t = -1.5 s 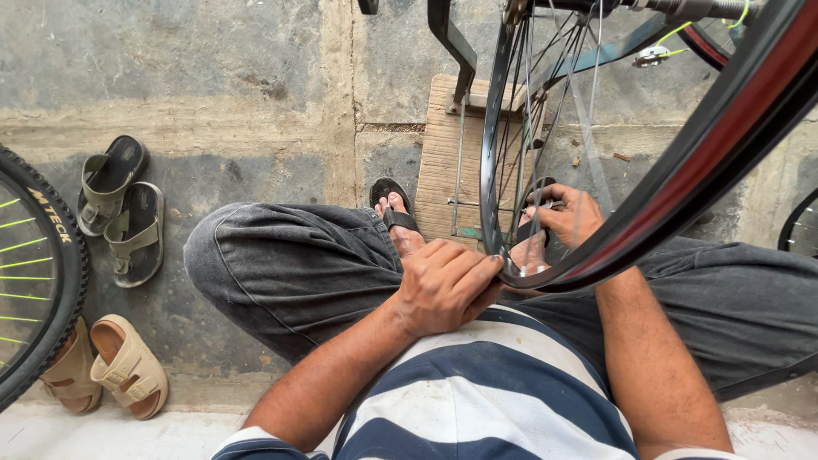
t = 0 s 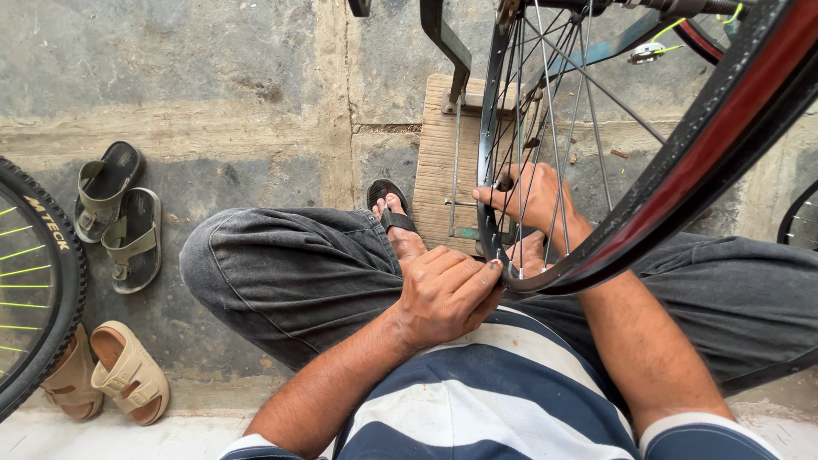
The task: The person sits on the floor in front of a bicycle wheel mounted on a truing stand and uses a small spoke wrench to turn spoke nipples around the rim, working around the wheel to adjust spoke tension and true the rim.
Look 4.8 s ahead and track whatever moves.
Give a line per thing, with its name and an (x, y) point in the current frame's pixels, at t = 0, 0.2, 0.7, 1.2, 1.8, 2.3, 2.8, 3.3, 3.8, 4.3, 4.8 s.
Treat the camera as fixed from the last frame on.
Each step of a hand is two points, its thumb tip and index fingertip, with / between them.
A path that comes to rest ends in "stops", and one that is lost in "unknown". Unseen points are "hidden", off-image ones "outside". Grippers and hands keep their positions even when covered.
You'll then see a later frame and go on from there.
small round metal spoke wrench: (496, 187) (493, 185) (508, 174) (494, 192) (489, 198) (502, 188) (494, 200) (489, 202) (498, 197) (490, 198) (492, 193)
left hand: (498, 284)/(499, 264) (498, 284)/(499, 262) (493, 282)/(496, 259) (492, 277)/(492, 257) stops
right hand: (475, 196)/(511, 195) (483, 196)/(493, 184) (499, 180)/(496, 165) (487, 203)/(489, 187) (471, 207)/(498, 201) (507, 201)/(502, 185) (498, 209)/(484, 188) (488, 212)/(497, 196) (507, 198)/(493, 187) (498, 209)/(481, 184) (477, 205)/(496, 194)

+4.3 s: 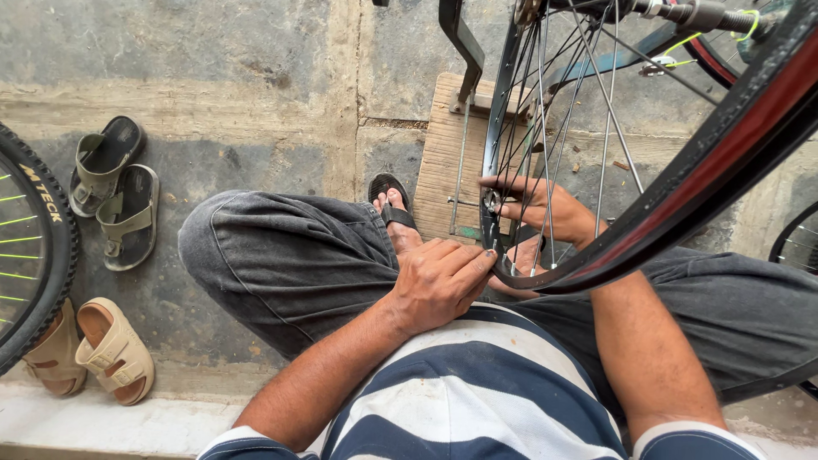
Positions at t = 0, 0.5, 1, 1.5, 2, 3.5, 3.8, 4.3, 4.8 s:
black bicycle wheel with red rim tape: (616, 115) (619, 113) (620, 118) (614, 122) (617, 122) (609, 78) (614, 82) (617, 76) (623, 70)
small round metal spoke wrench: (492, 199) (494, 194) (533, 170) (558, 194) (530, 211) (521, 203) (516, 205) (512, 203) (508, 202)
left hand: (488, 276)/(493, 252) (485, 276)/(491, 252) (540, 306)/(525, 260) (484, 269)/(482, 246) (489, 270)/(489, 248) (525, 175)/(512, 137) (526, 180)/(514, 145) stops
right hand: (499, 211)/(484, 184) (479, 205)/(498, 195) (534, 181)/(533, 166) (560, 199)/(570, 180) (527, 219)/(528, 210) (522, 205)/(525, 185) (524, 206)/(522, 185) (509, 202)/(508, 195) (511, 211)/(517, 197)

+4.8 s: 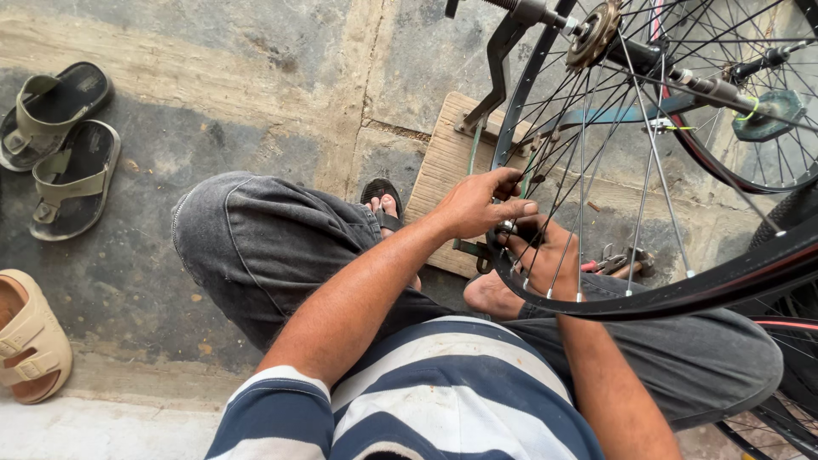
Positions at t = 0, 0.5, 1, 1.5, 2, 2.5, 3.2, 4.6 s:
black bicycle wheel with red rim tape: (633, 128) (634, 142) (612, 166) (616, 164) (643, 73) (607, 63) (606, 176) (607, 177)
small round metal spoke wrench: (507, 227) hidden hidden hidden hidden hidden (528, 224) (487, 213)
left hand: (532, 209)/(518, 178) (537, 222)/(522, 201) (521, 221)/(511, 202) (529, 221)/(516, 202) (545, 210)/(521, 205) (519, 200)/(506, 184) (528, 221)/(509, 184) (506, 184)/(510, 185)
right hand: (510, 236)/(516, 224) (518, 219)/(516, 204) (491, 226)/(491, 209) (492, 225)/(501, 205) (497, 254)/(484, 218) (483, 217)/(509, 191) (530, 219)/(538, 202) (479, 223)/(502, 217)

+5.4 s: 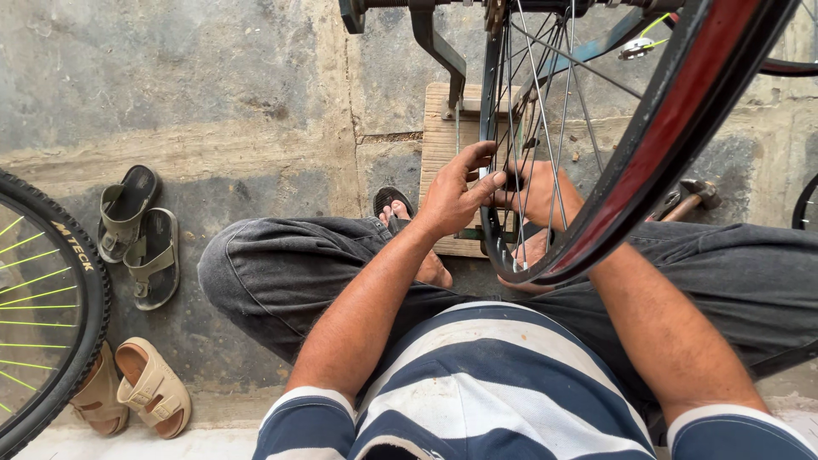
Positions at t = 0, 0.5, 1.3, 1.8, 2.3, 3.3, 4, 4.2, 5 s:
black bicycle wheel with red rim tape: (592, 115) (592, 111) (597, 106) (591, 108) (595, 102) (593, 88) (597, 67) (598, 66) (604, 69)
small round metal spoke wrench: (500, 187) (499, 187) (542, 186) (550, 185) (547, 185) (527, 188) (507, 183) stops
left hand: (502, 177)/(492, 144) (501, 175)/(492, 144) (516, 277)/(509, 256) (495, 268)/(493, 246) (497, 267)/(497, 249) (491, 190)/(490, 180) (506, 167)/(507, 154) (513, 189)/(514, 160) (507, 166)/(498, 146)
right hand: (487, 202)/(505, 191) (492, 198)/(492, 176) (545, 179)/(550, 164) (554, 181)/(559, 168) (550, 179)/(556, 166) (529, 185)/(530, 172) (505, 188)/(511, 180) (513, 196)/(513, 173) (501, 186)/(495, 171)

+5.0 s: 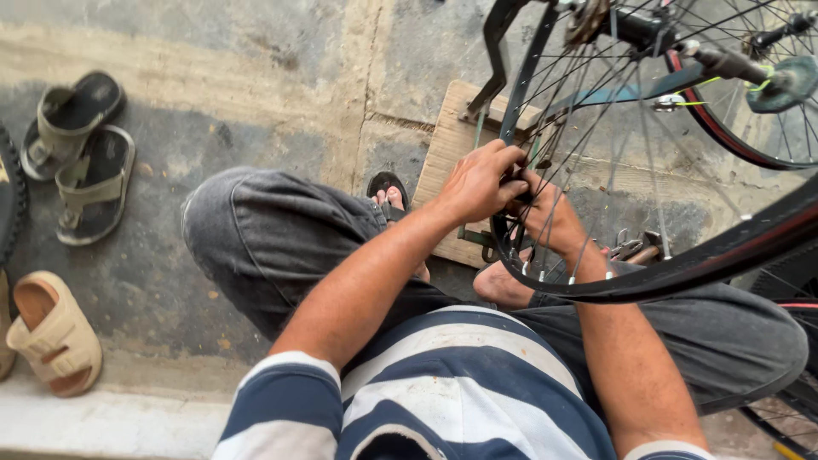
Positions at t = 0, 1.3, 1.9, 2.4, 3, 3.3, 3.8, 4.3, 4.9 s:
black bicycle wheel with red rim tape: (639, 118) (621, 153) (622, 155) (619, 153) (626, 150) (619, 151) stops
small round metal spoke wrench: (515, 201) (496, 196) (496, 206) (503, 202) (502, 201) (497, 203) (500, 205) (502, 215) (503, 205)
left hand: (523, 183)/(519, 161) (507, 176)/(513, 161) (498, 221)/(510, 198) (507, 210)/(493, 175) (509, 180)/(500, 163) (509, 173)/(509, 158) (509, 189)/(508, 173) (501, 222)/(502, 197) (501, 198)/(494, 167)
right hand: (507, 200)/(503, 185) (490, 210)/(503, 187) (516, 220)/(516, 193) (514, 209)/(505, 175) (500, 202)/(500, 183) (487, 220)/(505, 195) (494, 217)/(494, 195) (520, 227)/(520, 183) (501, 211)/(517, 174)

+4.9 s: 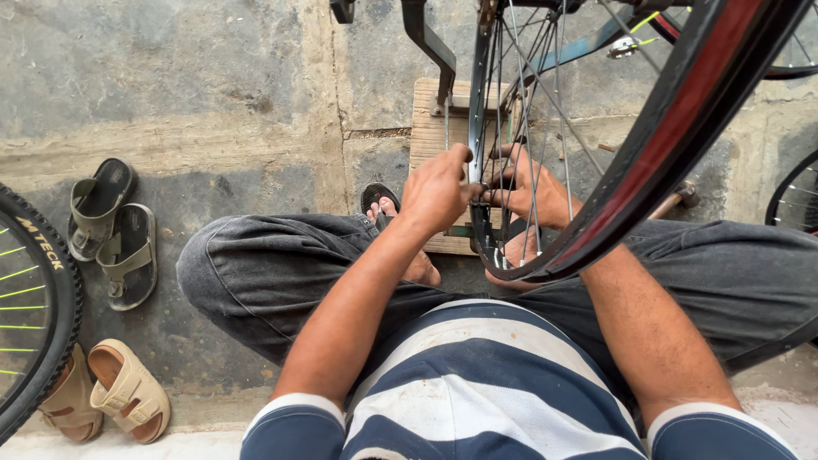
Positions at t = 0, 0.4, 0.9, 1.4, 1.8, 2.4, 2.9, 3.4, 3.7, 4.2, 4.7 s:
small round metal spoke wrench: (488, 189) (515, 174) (528, 172) (532, 175) (530, 176) (527, 176) (521, 182) (494, 187) (486, 189) (483, 190) (487, 185)
left hand: (480, 183)/(465, 155) (570, 285)/(548, 232) (486, 263)/(484, 243) (489, 264)/(484, 246) (523, 293)/(511, 253) (502, 284)/(490, 260) (483, 263)/(482, 242) (487, 269)/(486, 245) stops
right hand: (486, 196)/(496, 155) (510, 171)/(516, 161) (534, 170)/(539, 160) (538, 171)/(543, 163) (537, 174)/(543, 163) (534, 176)/(539, 167) (524, 178)/(528, 167) (485, 193)/(491, 178) (467, 195)/(506, 191) (484, 202)/(482, 191) (478, 199)/(487, 183)

